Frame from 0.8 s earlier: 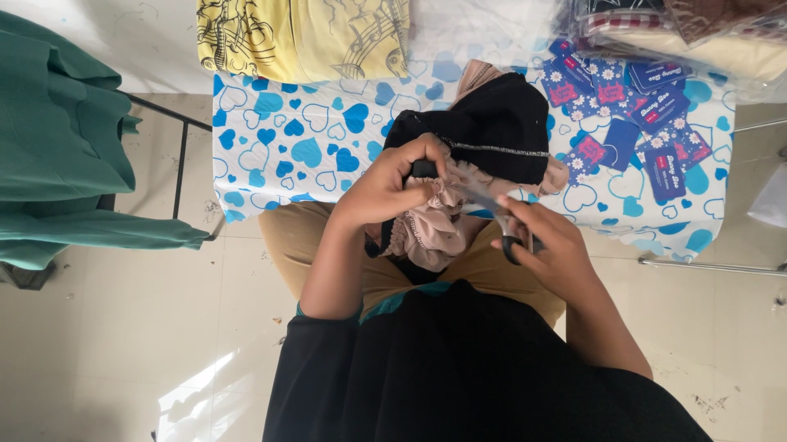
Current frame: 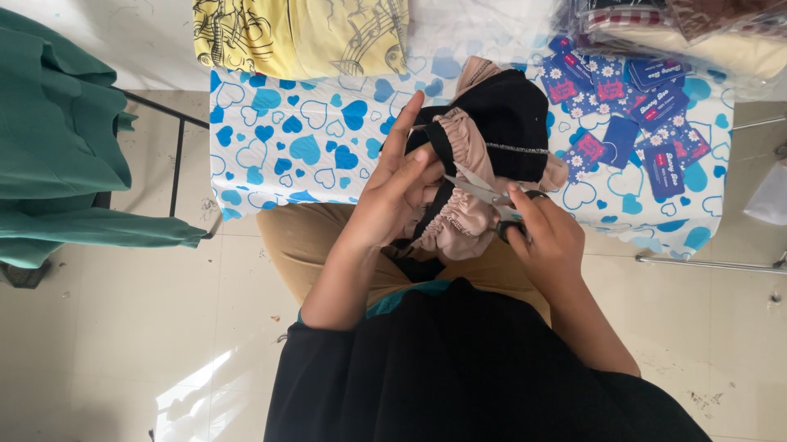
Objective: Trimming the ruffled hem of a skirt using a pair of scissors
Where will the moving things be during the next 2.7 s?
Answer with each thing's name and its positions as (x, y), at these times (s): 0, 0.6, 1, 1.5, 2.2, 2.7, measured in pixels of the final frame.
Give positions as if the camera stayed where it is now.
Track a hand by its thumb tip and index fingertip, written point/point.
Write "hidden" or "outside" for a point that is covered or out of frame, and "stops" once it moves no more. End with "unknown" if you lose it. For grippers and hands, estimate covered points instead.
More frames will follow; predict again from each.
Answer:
black-handled scissors: (499, 205) (506, 202) (565, 156) (559, 144) (503, 209) (511, 212)
left hand: (423, 160)/(427, 110) (401, 143)/(415, 93) (418, 170)/(395, 107) (447, 200)/(459, 197) (460, 221)/(468, 192) (442, 213)/(457, 166)
right hand: (507, 216)/(516, 186) (466, 242)/(503, 188) (501, 188)/(525, 172) (517, 170)/(540, 142) (503, 224)/(510, 193) (498, 235)/(514, 198)

